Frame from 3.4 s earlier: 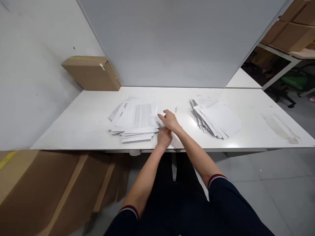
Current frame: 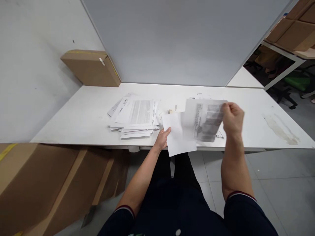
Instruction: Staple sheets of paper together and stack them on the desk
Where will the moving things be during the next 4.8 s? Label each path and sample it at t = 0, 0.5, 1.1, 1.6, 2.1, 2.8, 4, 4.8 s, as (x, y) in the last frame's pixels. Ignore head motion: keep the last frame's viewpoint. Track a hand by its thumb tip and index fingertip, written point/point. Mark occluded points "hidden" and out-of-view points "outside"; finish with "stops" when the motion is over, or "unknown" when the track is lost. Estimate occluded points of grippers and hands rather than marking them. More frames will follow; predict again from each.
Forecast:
paper set with a small text block: (179, 133) (179, 133) (180, 134) (187, 134) (180, 133) (186, 122) (182, 128) (191, 141)
left hand: (172, 128)/(175, 128) (171, 128)/(174, 128) (171, 128)/(174, 128) (169, 126)/(174, 127) (171, 126)/(176, 126) (172, 128)/(173, 121) (174, 134)/(174, 126) (172, 131)/(172, 125)
right hand: (222, 103)/(219, 108) (221, 101)/(220, 105) (227, 103)/(223, 105) (200, 111)/(199, 114) (190, 114)/(188, 116) (196, 122)/(193, 118) (198, 128)/(191, 130) (195, 135)/(194, 135)

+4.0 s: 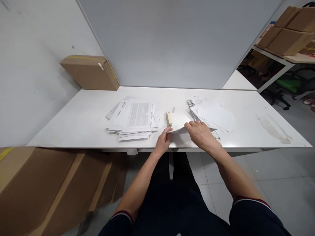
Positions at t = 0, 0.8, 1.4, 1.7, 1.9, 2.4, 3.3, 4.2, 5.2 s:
paper set with a small text block: (180, 129) (189, 142) (188, 140) (188, 140) (188, 141) (165, 118) (143, 118) stops
paper set with printed lists: hidden hidden hidden hidden hidden hidden (218, 117) (183, 138) (178, 133)
left hand: (172, 135)/(173, 127) (171, 132)/(170, 126) (166, 129)/(170, 121) (165, 130)/(170, 122) (165, 130)/(170, 122) (169, 128)/(167, 120) (166, 128)/(167, 120) (177, 137)/(178, 129) (170, 130)/(173, 128)
right hand: (196, 129)/(189, 131) (193, 136)/(192, 136) (192, 134)/(192, 134) (192, 134)/(192, 134) (192, 135)/(191, 134) (173, 115)/(171, 114) (206, 121)/(208, 117) (202, 133)/(197, 137) (237, 115)/(230, 121)

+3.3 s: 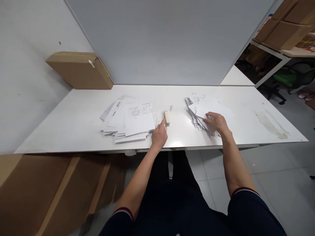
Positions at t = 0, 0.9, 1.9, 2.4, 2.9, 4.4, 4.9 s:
paper set with printed lists: (217, 114) (181, 138) (177, 133) (176, 133) (177, 128) (176, 128) (180, 130)
left hand: (164, 128)/(164, 119) (175, 138)/(176, 129) (167, 130)/(170, 127) (166, 128)/(171, 127) (168, 128)/(171, 125) (168, 135)/(165, 125) (168, 133)/(167, 126)
right hand: (204, 119)/(206, 114) (201, 133)/(196, 137) (236, 114)/(229, 119) (191, 126)/(191, 131) (190, 125)/(190, 124) (185, 128)/(186, 128) (191, 127)/(192, 130)

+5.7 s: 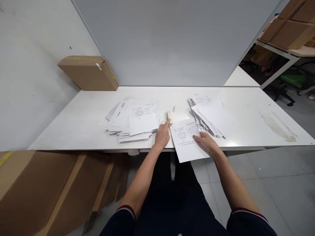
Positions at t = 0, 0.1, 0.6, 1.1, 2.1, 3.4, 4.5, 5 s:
cream stapler: (169, 117) (169, 117) (170, 118) (174, 117) (182, 116) stops
paper set with printed lists: (189, 140) (189, 140) (194, 135) (178, 130) (144, 120) stops
paper set with dense tables: hidden hidden (210, 116) (210, 116) (217, 114) (172, 135) (175, 133) (177, 129)
left hand: (166, 130)/(170, 120) (167, 130)/(170, 121) (165, 131)/(170, 121) (167, 130)/(168, 124) (167, 129)/(169, 121) (163, 129)/(161, 132) (163, 131)/(164, 130) (162, 127)/(163, 124)
right hand: (193, 136)/(191, 136) (193, 136)/(191, 135) (199, 133)/(197, 131) unknown

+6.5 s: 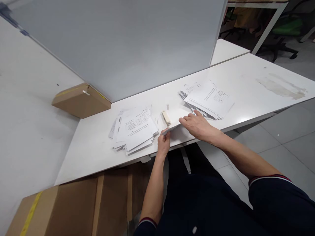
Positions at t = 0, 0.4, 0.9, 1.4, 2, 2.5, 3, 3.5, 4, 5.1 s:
paper set with dense tables: (173, 127) (190, 140) (190, 136) (188, 133) (170, 125) (125, 134) stops
blank white paper set: hidden hidden hidden hidden hidden (210, 101) (208, 97) (184, 106) (170, 127) (172, 129)
left hand: (170, 132)/(170, 129) (166, 130)/(163, 126) (167, 132)/(165, 126) (166, 128)/(167, 120) (169, 131)/(167, 123) (166, 130)/(166, 124) (166, 129)/(166, 121) (169, 129)/(161, 120) (161, 131)/(161, 128) (160, 130)/(164, 128)
right hand: (191, 124)/(184, 125) (193, 131)/(194, 132) (193, 130)/(193, 131) (192, 129)/(193, 129) (180, 118)/(179, 117) (158, 115)/(160, 115) (205, 107)/(207, 107) (198, 115)/(199, 122) (201, 106)/(202, 104) (184, 118)/(184, 122)

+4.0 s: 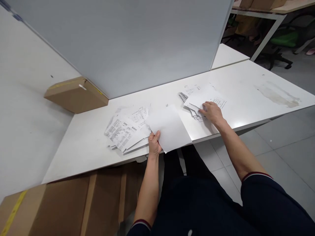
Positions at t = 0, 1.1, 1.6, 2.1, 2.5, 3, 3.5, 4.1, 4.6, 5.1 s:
blank white paper set: (169, 128) (171, 130) (172, 129) (169, 125) (169, 122) (171, 122) (178, 132) (188, 136) (187, 136) (150, 128)
left hand: (160, 131)/(160, 128) (158, 130)/(163, 128) (160, 130)/(162, 126) (160, 130)/(161, 130) (159, 129)/(161, 128) (160, 130)/(161, 133) (164, 131)/(165, 133) (163, 129)/(163, 122) (163, 130)/(167, 122) (165, 131)/(164, 129)
right hand: (201, 109)/(202, 107) (183, 120)/(183, 123) (183, 122)/(183, 118) (182, 123)/(182, 122) (183, 121)/(182, 121) (182, 123)/(180, 120) (186, 128)/(188, 130) (192, 134)/(193, 136) (192, 133)/(193, 134) (160, 122)/(161, 124)

